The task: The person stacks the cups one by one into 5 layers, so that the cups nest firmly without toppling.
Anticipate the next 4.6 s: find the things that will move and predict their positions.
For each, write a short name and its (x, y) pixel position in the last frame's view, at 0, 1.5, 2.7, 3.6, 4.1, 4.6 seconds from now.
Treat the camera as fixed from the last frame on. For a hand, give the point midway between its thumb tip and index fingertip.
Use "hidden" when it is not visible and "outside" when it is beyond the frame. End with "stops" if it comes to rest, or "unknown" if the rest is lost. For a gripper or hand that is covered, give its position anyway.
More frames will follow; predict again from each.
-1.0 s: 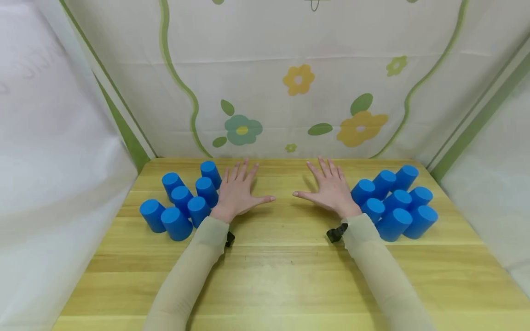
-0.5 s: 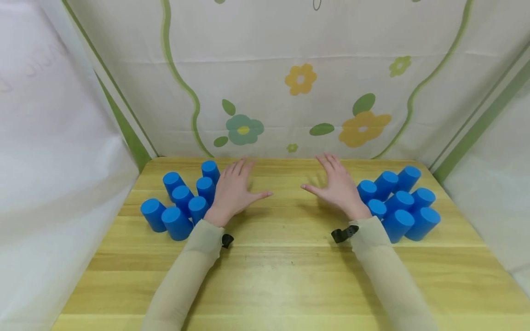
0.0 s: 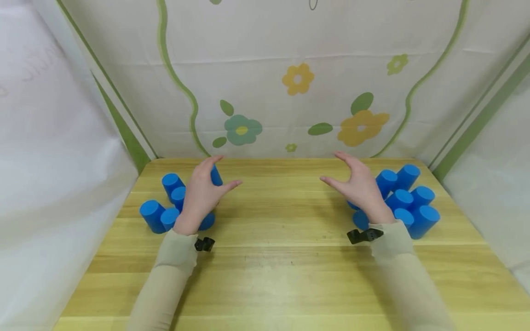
blue plastic cup: hidden (213, 193) (258, 202) (258, 202) (265, 192) (289, 169)
blue plastic cup: hidden (355, 195) (337, 175) (319, 167) stops
left hand: (230, 168) (210, 183) (259, 195) (259, 195) (266, 183) (291, 161)
right hand: (330, 165) (362, 186) (345, 165) (323, 158) stops

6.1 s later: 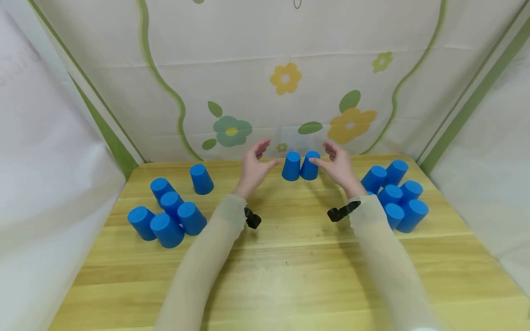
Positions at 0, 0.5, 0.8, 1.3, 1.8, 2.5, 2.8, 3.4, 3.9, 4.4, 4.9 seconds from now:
blue plastic cup: (201, 179) (201, 179) (201, 179) (201, 179) (207, 182) (212, 186) (215, 190) stops
blue plastic cup: (365, 209) (365, 209) (365, 209) (365, 209) (362, 209) (360, 210) (359, 210) (355, 207) (335, 203) (307, 203) (282, 195)
left hand: (275, 148) (228, 144) (205, 148) (198, 162) (201, 169) (209, 176) (213, 181) stops
right hand: (319, 148) (332, 153) (344, 164) (360, 180) (365, 193) (365, 198) (365, 198) (361, 196) (340, 191) (311, 192) (286, 187)

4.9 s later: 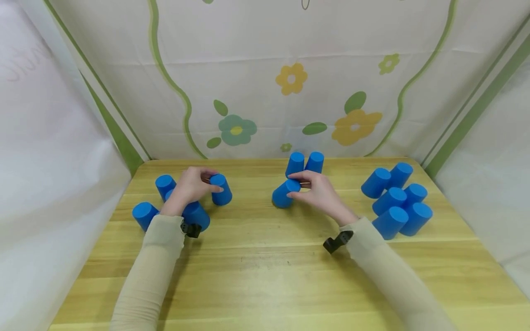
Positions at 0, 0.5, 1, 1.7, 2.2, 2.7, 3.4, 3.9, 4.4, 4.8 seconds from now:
blue plastic cup: (220, 189) (220, 190) (220, 190) (224, 186) (240, 169) (257, 170) stops
blue plastic cup: (286, 194) (274, 165) (275, 163) (278, 169) stops
right hand: (289, 187) (278, 158) (275, 154) (274, 160) (274, 160) (274, 161) (281, 151) (307, 154) (347, 171) (374, 187)

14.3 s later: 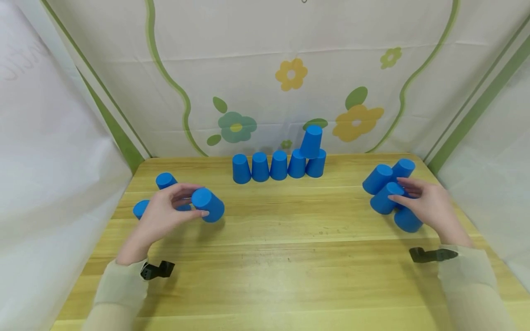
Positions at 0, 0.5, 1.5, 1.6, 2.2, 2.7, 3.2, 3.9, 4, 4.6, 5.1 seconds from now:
blue plastic cup: (208, 205) (224, 177) (243, 145) stops
blue plastic cup: (386, 199) (386, 198) (385, 197) (385, 197) (385, 198) (377, 190) (351, 176) (322, 172) (317, 168) (302, 141) (291, 134)
left hand: (202, 201) (218, 170) (241, 136) (242, 135) (244, 135) (243, 136) (227, 141) (183, 174) (171, 178) (141, 196) (141, 213)
right hand: (397, 188) (395, 188) (394, 189) (394, 189) (394, 189) (388, 181) (359, 168) (331, 165) (325, 161) (307, 132) (294, 122)

